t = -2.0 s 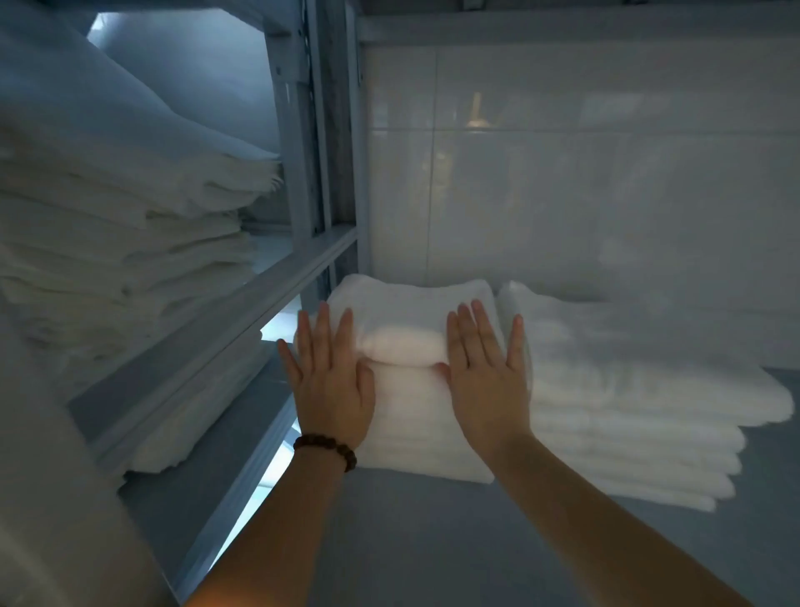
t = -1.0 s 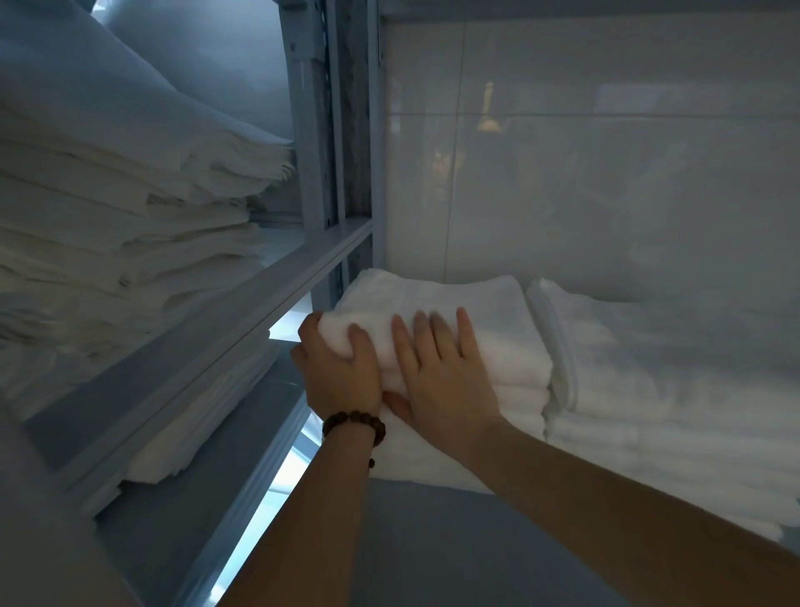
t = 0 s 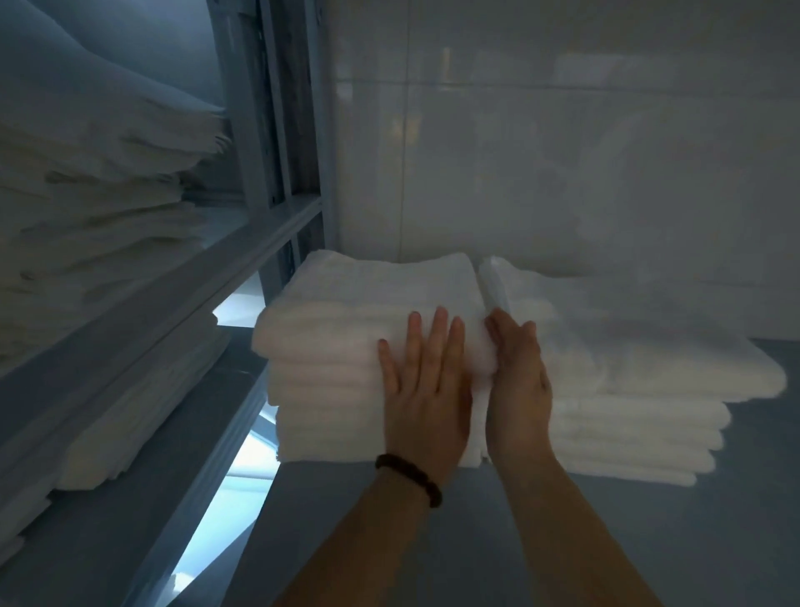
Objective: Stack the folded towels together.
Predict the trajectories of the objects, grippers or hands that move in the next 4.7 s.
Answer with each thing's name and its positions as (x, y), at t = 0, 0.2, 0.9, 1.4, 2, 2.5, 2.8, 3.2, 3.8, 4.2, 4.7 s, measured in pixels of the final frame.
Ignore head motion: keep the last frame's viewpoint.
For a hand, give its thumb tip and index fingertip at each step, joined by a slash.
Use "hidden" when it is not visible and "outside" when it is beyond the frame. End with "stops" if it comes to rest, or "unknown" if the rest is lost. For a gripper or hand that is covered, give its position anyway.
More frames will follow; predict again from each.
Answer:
stack of folded white towels: (372, 357) (377, 356) (382, 347) (389, 356) (391, 349) (392, 352) (390, 350) (382, 355) stops
left hand: (462, 372)/(451, 319) (473, 390)/(451, 341) (320, 355)/(289, 329) (283, 384)/(289, 368) (263, 370)/(278, 355) (319, 350)/(277, 330) (317, 374)/(272, 354) (364, 436)/(341, 400) (662, 497)/(597, 425) outside/(714, 417) (616, 402)/(596, 343)
right hand: (518, 324)/(492, 310) (505, 348)/(474, 346) (422, 407)/(415, 362) (357, 448)/(329, 408) (321, 423)/(302, 372) (381, 415)/(384, 358) (383, 432)/(383, 374) (419, 454)/(432, 386) outside outside (716, 408)/(752, 343)

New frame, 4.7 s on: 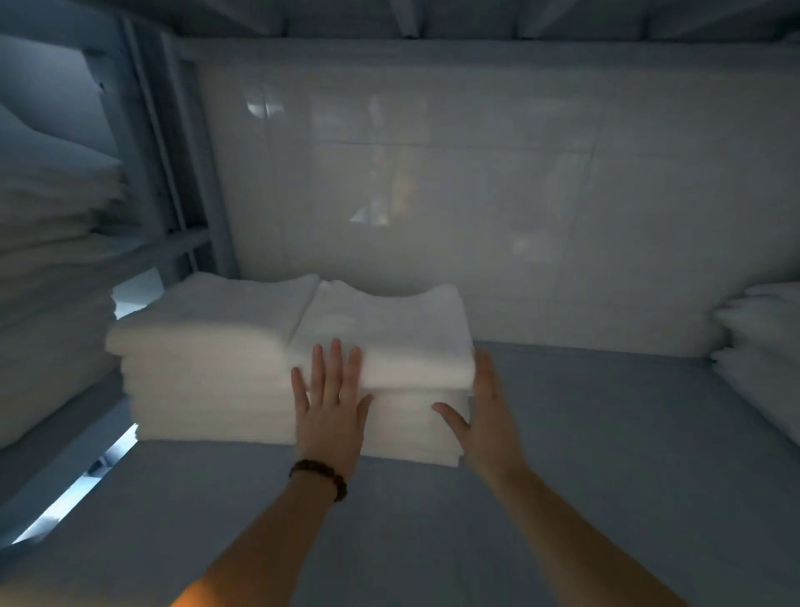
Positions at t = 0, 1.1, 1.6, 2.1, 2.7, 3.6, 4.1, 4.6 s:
left hand: (367, 394)/(349, 347) (341, 368)/(342, 326) (331, 314)/(350, 298) (358, 358)/(353, 321) (373, 354)/(362, 320) (449, 367)/(434, 326) (439, 401)/(435, 361) (348, 330)/(332, 312)
right hand: (435, 399)/(476, 350) (460, 341)/(450, 306) (460, 299)/(454, 285) (467, 324)/(455, 301) (462, 332)/(444, 339) (475, 355)/(441, 356) (464, 375)/(443, 378) (471, 294)/(442, 308)

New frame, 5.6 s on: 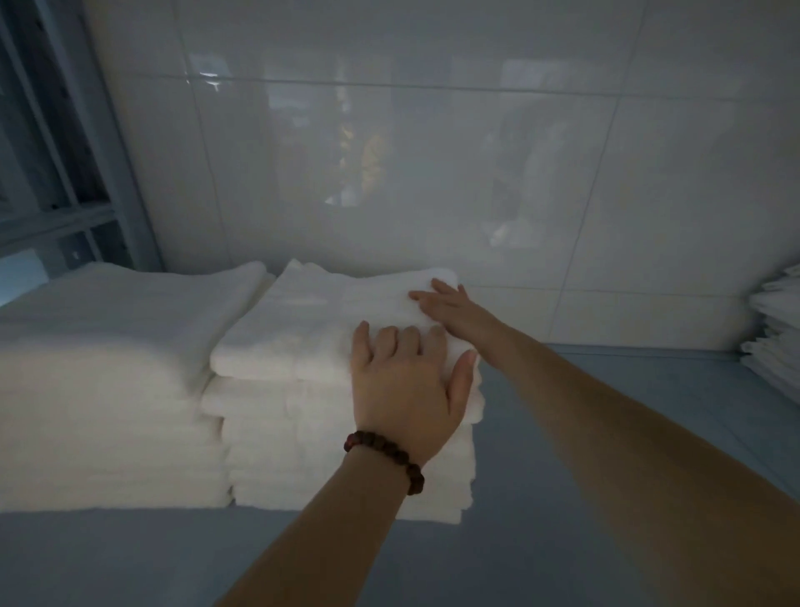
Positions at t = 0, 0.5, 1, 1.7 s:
left hand: (461, 349)/(431, 343) (448, 424)/(428, 364) (416, 410)/(373, 353) (285, 446)/(218, 414)
right hand: (420, 299)/(412, 290) (457, 373)/(436, 369) (489, 321)/(442, 332) (481, 444)/(442, 464)

